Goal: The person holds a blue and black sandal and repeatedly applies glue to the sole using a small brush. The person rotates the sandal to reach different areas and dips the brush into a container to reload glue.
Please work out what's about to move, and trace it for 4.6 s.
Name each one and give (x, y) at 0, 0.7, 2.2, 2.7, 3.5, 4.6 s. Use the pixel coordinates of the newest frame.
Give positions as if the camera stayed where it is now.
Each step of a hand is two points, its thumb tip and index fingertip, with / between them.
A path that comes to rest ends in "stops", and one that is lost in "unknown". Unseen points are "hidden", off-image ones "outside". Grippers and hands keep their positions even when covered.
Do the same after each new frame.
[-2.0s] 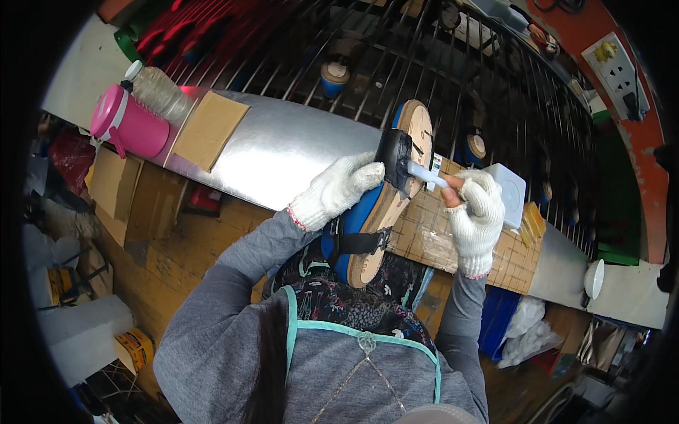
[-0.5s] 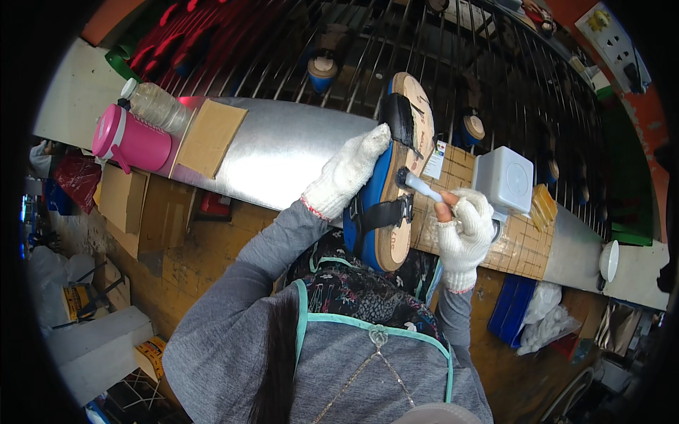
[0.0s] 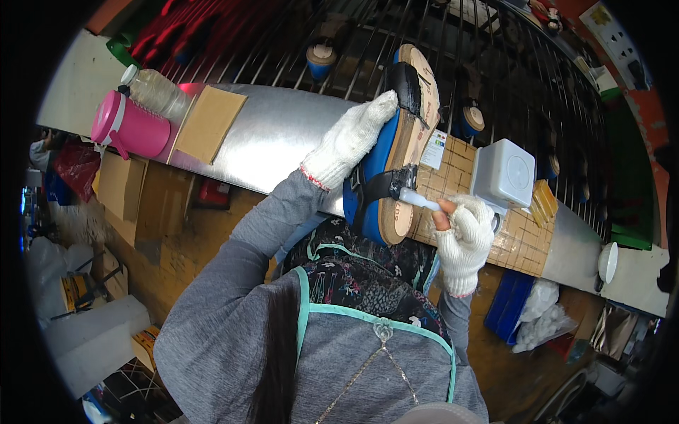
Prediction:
small white-handled glue brush: (420, 200) (420, 214) (398, 201) (374, 194) (414, 174) (404, 133)
black-strapped sandal on blue last: (395, 152) (371, 155) (367, 190) (368, 223) (382, 183) (249, 91)
left hand: (390, 95)/(402, 106) (365, 101)/(366, 107) (392, 142)/(416, 152) (374, 180)/(405, 191) (392, 119)/(441, 138) (238, 99)/(272, 88)
right hand: (432, 215)/(441, 203) (429, 229)/(434, 221) (416, 205)/(417, 186) (395, 191)/(391, 174) (441, 185)/(446, 175) (410, 150)/(409, 151)

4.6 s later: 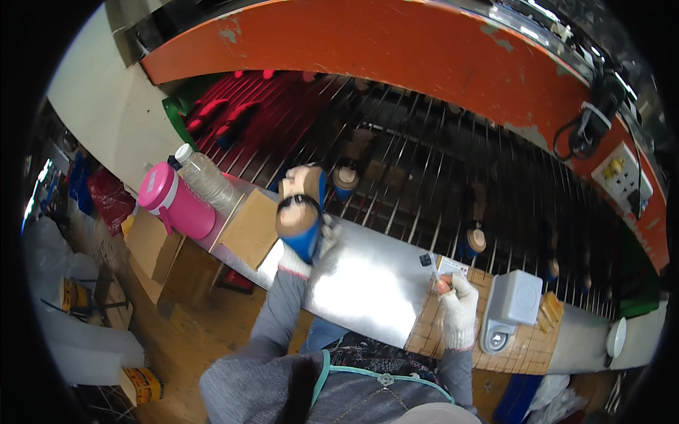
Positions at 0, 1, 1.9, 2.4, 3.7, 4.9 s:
small white-handled glue brush: (433, 268) (395, 194) (397, 188) (501, 324) (501, 329) (497, 283)
black-strapped sandal on blue last: (300, 210) (282, 132) (274, 140) stops
black-strapped sandal on blue last: (350, 166) (350, 166) (367, 217) (371, 282) (432, 306) (444, 299)
left hand: (287, 211)/(320, 207) (255, 145)/(263, 150) (313, 220)/(340, 214) (358, 289)/(379, 261) (437, 298)/(442, 294) (439, 307)/(449, 311)
right hand: (437, 284)/(436, 283) (399, 205)/(396, 216) (381, 221)/(395, 215) (499, 336)/(501, 333) (503, 348)/(509, 345) (504, 303)/(514, 295)

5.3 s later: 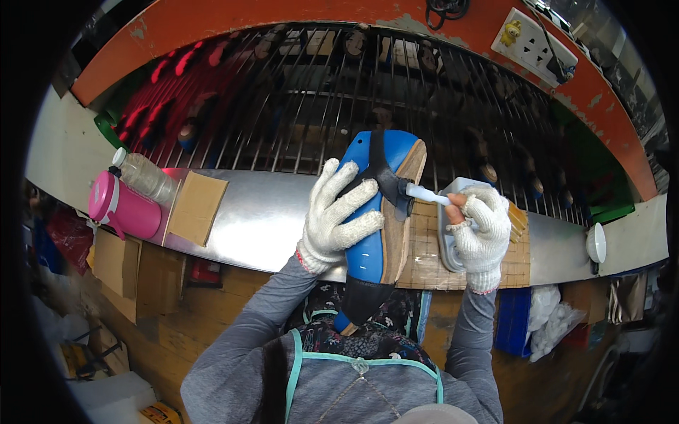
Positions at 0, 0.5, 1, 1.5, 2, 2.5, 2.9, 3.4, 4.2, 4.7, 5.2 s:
small white-handled glue brush: (426, 195) (420, 209) (413, 238) (408, 209) (400, 203) (397, 228) (396, 242) (404, 203) (397, 224) (397, 245) (402, 252)
black-strapped sandal on blue last: (378, 223) (376, 225) (367, 218) (367, 219) (361, 217) (357, 213) (360, 209) (358, 203) (350, 198) (356, 193) (360, 192)
left hand: (375, 227)/(381, 221) (374, 221)/(375, 212) (366, 214)/(367, 205) (363, 217)/(371, 214) (357, 215)/(364, 210) (357, 210)/(359, 202) (359, 201)/(359, 190) (358, 191)/(349, 178) (353, 191)/(340, 173) (354, 183)/(345, 160) (351, 183)/(349, 156)
right hand: (446, 210)/(451, 198) (449, 220)/(454, 207) (425, 250)/(426, 240) (427, 237)/(435, 227) (421, 227)/(430, 213) (414, 244)/(420, 234) (410, 260)/(415, 249) (413, 228)/(413, 223) (407, 248)/(412, 243) (405, 262)/(412, 254) (409, 274)/(409, 271)

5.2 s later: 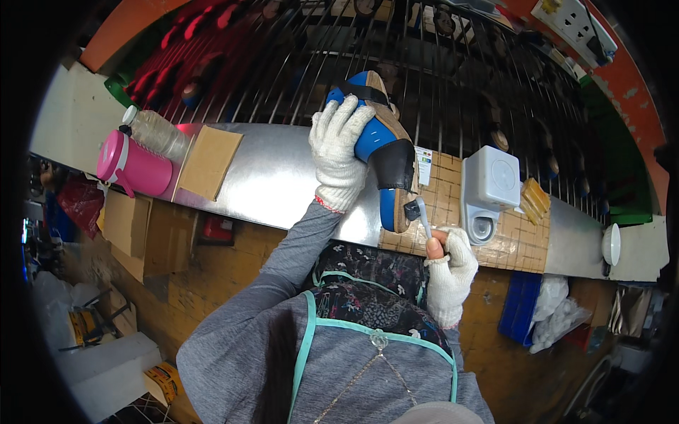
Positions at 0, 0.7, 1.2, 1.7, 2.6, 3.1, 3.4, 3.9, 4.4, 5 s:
small white-handled glue brush: (422, 216) (422, 207) (443, 174) (441, 172) (442, 205) (488, 234) (485, 240) (465, 205) (435, 169) (435, 158)
black-strapped sandal on blue last: (382, 148) (389, 146) (426, 157) (424, 175) (409, 221) (341, 176) (330, 167) (403, 193) (395, 197) (393, 193)
left hand: (373, 138)/(372, 109) (376, 137)/(374, 109) (416, 168)/(413, 129) (400, 245)/(421, 202) (392, 255)/(424, 234) (331, 134)/(384, 148) (317, 139)/(361, 146) (383, 151)/(409, 167) (396, 178)/(400, 171) (393, 173)/(399, 169)
right hand: (428, 240)/(428, 238) (426, 226)/(435, 215) (452, 193)/(461, 180) (450, 185)/(458, 172) (456, 214)/(461, 204) (493, 258)/(498, 257) (493, 258)/(496, 259) (474, 226)/(484, 217) (445, 192)/(453, 183) (451, 176)/(458, 167)

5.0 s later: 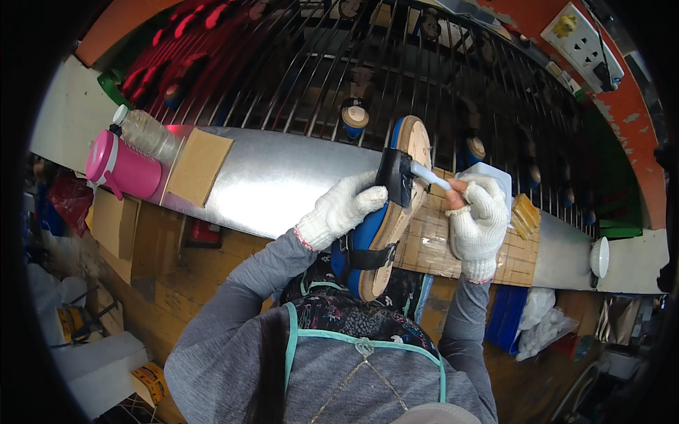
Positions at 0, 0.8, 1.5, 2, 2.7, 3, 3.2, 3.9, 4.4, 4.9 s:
small white-handled glue brush: (429, 176) (418, 221) (418, 206) (407, 225) (404, 245) (411, 221) (408, 256) (396, 235) (400, 237) (372, 236)
black-strapped sandal on blue last: (384, 210) (384, 218) (376, 217) (378, 205) (379, 195) (371, 202) (361, 198) (359, 199) (371, 214) (357, 259)
left hand: (385, 192)/(391, 184) (371, 170)/(395, 184) (373, 180)/(386, 181) (370, 162)/(384, 163) (371, 145)/(386, 154) (360, 151)/(373, 157) (357, 153)/(362, 156) (354, 152)/(362, 154) (372, 154)/(397, 172) (361, 231)/(407, 249)
right hand: (444, 194)/(451, 185) (428, 241)/(434, 233) (431, 225)/(440, 217) (420, 242)/(430, 233) (426, 248)/(435, 237) (420, 243)/(424, 235) (421, 270)/(424, 260) (415, 250)/(421, 238) (416, 246)/(419, 227) (389, 234)/(386, 216)

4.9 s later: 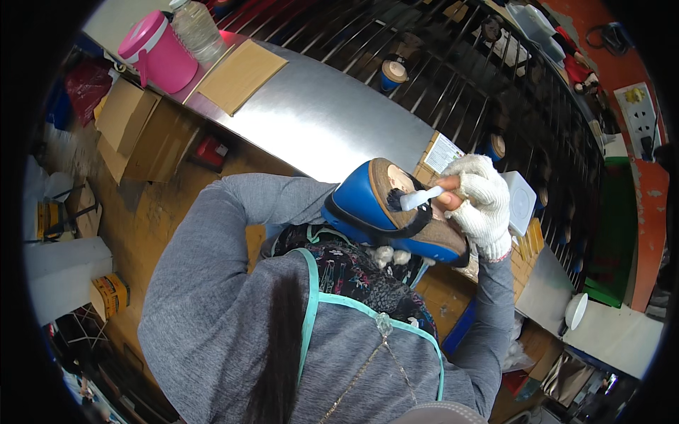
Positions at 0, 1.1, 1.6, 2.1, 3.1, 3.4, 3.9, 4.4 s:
small white-handled glue brush: (418, 198) (396, 212) (455, 113) (441, 119) (436, 65) (475, 122) (487, 261) (479, 253)
black-strapped sandal on blue last: (398, 215) (419, 155) (405, 138) (327, 48) (327, 3) stops
black-strapped sandal on blue last, blue pen mark: (398, 64) (398, 64) (398, 64) (398, 64) (409, 67) (408, 110) (367, 127) (400, 157)
left hand: (407, 190)/(438, 224) (408, 95)/(438, 122) (367, 92)/(413, 120) (311, 53)/(337, 59) (288, 15)/(296, 30) (375, 109)/(397, 116) (359, 119)/(363, 87) (407, 125)/(397, 76)
right hand: (436, 202)/(438, 184) (435, 223)/(442, 224) (470, 150)/(475, 145) (442, 137)/(435, 137) (412, 66)/(417, 76) (432, 147)/(452, 142) (483, 278)/(484, 282) (478, 273)/(481, 274)

